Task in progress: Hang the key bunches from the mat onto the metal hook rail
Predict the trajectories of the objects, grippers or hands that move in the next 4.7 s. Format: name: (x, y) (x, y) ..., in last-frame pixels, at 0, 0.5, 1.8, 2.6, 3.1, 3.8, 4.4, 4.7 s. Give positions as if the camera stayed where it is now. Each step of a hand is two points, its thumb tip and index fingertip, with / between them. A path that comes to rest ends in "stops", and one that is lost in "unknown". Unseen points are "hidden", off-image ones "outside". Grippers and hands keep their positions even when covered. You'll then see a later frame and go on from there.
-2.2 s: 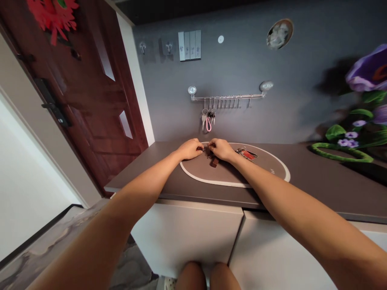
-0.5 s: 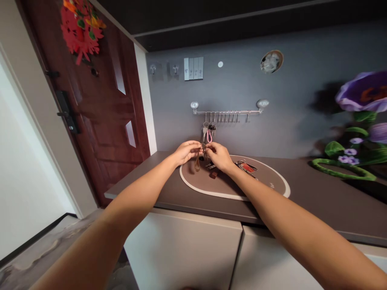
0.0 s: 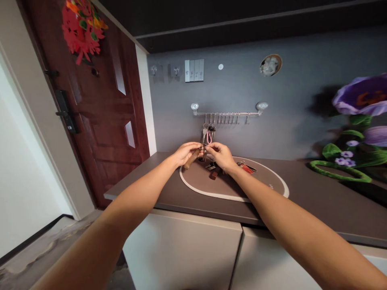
key bunch with tan strap: (196, 156) (201, 157) (219, 130) (217, 133) (217, 136) stops
left hand: (200, 146)/(201, 145) (205, 149)/(207, 148) (203, 154)/(203, 160) (202, 154)/(202, 158) (200, 155)/(202, 157) (199, 158)/(201, 156) (202, 159)/(204, 158) (202, 159)/(203, 159)
right hand: (207, 147)/(206, 149) (211, 144)/(210, 147) (223, 118)/(221, 124) (223, 125)/(221, 128) (222, 133)/(221, 129) (215, 155)/(213, 152) (212, 158)/(209, 158) (212, 158)/(209, 158)

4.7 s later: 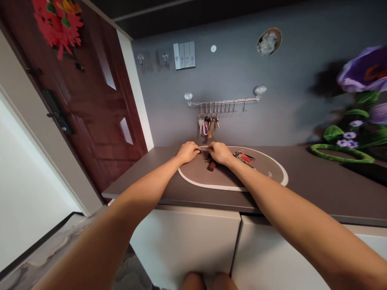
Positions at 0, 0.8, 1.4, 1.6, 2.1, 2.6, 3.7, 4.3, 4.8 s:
small black-headed key bunch: (199, 151) (201, 151) (202, 148) (203, 148) (207, 143) (217, 133) (220, 120) stops
left hand: (199, 151)/(201, 151) (202, 148)/(201, 148) (201, 143)/(200, 143) (202, 143)/(202, 143) (206, 145)/(205, 145) (204, 149)/(204, 154) (204, 149)/(205, 154) (204, 151)/(205, 154) (206, 152)/(207, 152)
right hand: (210, 149)/(207, 150) (209, 150)/(206, 149) (204, 144)/(203, 145) (205, 144)/(205, 146) (210, 139)/(210, 142) (220, 128)/(219, 131) (223, 112)/(221, 115) (223, 116)/(222, 119) (226, 129)/(223, 128)

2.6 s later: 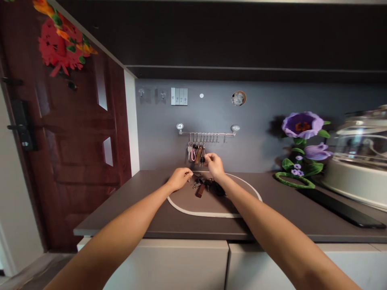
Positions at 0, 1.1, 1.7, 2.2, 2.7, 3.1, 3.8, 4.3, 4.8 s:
small black-headed key bunch: (203, 160) (205, 147) stops
thin dark key on ring: hidden hidden hidden hidden hidden (199, 177) (197, 174) (199, 172) (205, 167)
left hand: (192, 174)/(191, 179) (192, 174)/(192, 179) (191, 176)/(192, 179) (193, 177)/(193, 177) (198, 172)/(200, 170) (199, 175)/(201, 175) (197, 172)/(197, 173) (198, 165)/(199, 166) (203, 161)/(204, 163)
right hand: (206, 155)/(205, 158) (207, 141)/(206, 143) (207, 145)/(206, 147) (210, 156)/(208, 155) (213, 171)/(210, 169) (212, 171)/(209, 172) (211, 173)/(209, 174) (210, 170)/(207, 171) (209, 164)/(205, 165)

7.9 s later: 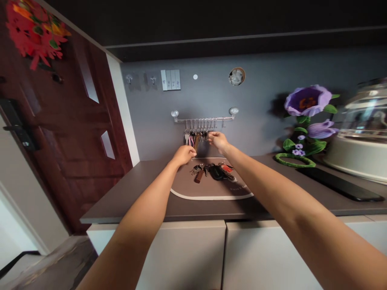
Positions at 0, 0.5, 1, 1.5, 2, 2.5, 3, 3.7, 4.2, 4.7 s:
silver keys with black tag: (197, 168) (197, 168) (197, 168) (195, 170) (193, 167) (191, 166) (196, 158) (204, 158) stops
left hand: (195, 155)/(196, 156) (194, 165)/(199, 164) (193, 167)/(198, 167) (194, 167)/(195, 169) (193, 162)/(194, 164) (191, 156)/(193, 158) (195, 147)/(195, 149) (203, 144)/(202, 145) stops
right hand: (209, 135)/(208, 135) (208, 154)/(207, 153) (207, 160)/(205, 159) (206, 162)/(204, 162) (205, 162)/(204, 162) (204, 162)/(202, 164) (202, 160)/(201, 160) (205, 150)/(204, 149) (207, 148)/(207, 150) (209, 147)/(210, 149)

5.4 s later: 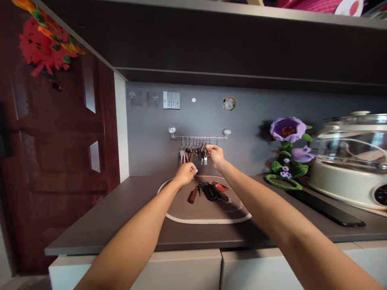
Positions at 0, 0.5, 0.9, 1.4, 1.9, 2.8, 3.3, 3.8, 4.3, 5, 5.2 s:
keys with brown leather fob: (193, 195) (193, 195) (193, 195) (193, 195) (193, 195) (186, 190) (190, 180) (190, 172) (193, 167) stops
left hand: (196, 171)/(197, 173) (195, 172)/(195, 173) (195, 173)/(194, 173) (196, 176)/(192, 177) (202, 190)/(192, 191) (194, 189)/(192, 188) (194, 175)/(193, 176) (192, 163)/(191, 163) (190, 156)/(191, 157) (193, 158)/(196, 158) (192, 160)/(193, 160)
right hand: (205, 145)/(207, 148) (204, 146)/(205, 148) (205, 148)/(205, 150) (206, 154)/(208, 151) (209, 170)/(208, 167) (209, 175)/(207, 173) (208, 175)/(205, 173) (205, 175)/(202, 171) (203, 172)/(201, 171) (206, 167)/(204, 169) (209, 166)/(208, 167)

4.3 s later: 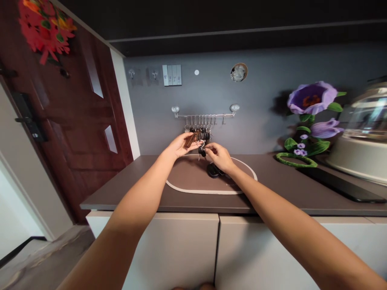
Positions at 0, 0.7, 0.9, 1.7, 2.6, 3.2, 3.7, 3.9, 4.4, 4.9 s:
keys with brown leather fob: (196, 144) (198, 146) (198, 146) (214, 148) (214, 133) (212, 133) (213, 134) (213, 135) (212, 139) (212, 139)
left hand: (193, 134)/(195, 135) (196, 136)/(199, 136) (196, 138)/(197, 138) (212, 156)/(211, 153) (205, 148)/(205, 152) (204, 147)/(204, 151) (204, 149)/(204, 153) (205, 151)/(205, 155) (209, 163)/(210, 161) (213, 163)/(210, 166)
right hand: (207, 149)/(205, 149) (209, 145)/(208, 147) (212, 143)/(212, 145) (218, 138)/(218, 141) (217, 123)/(218, 126) (214, 125)/(214, 127) (215, 125)/(216, 129) (215, 128)/(216, 130) (218, 144)/(218, 143) (221, 159)/(219, 158)

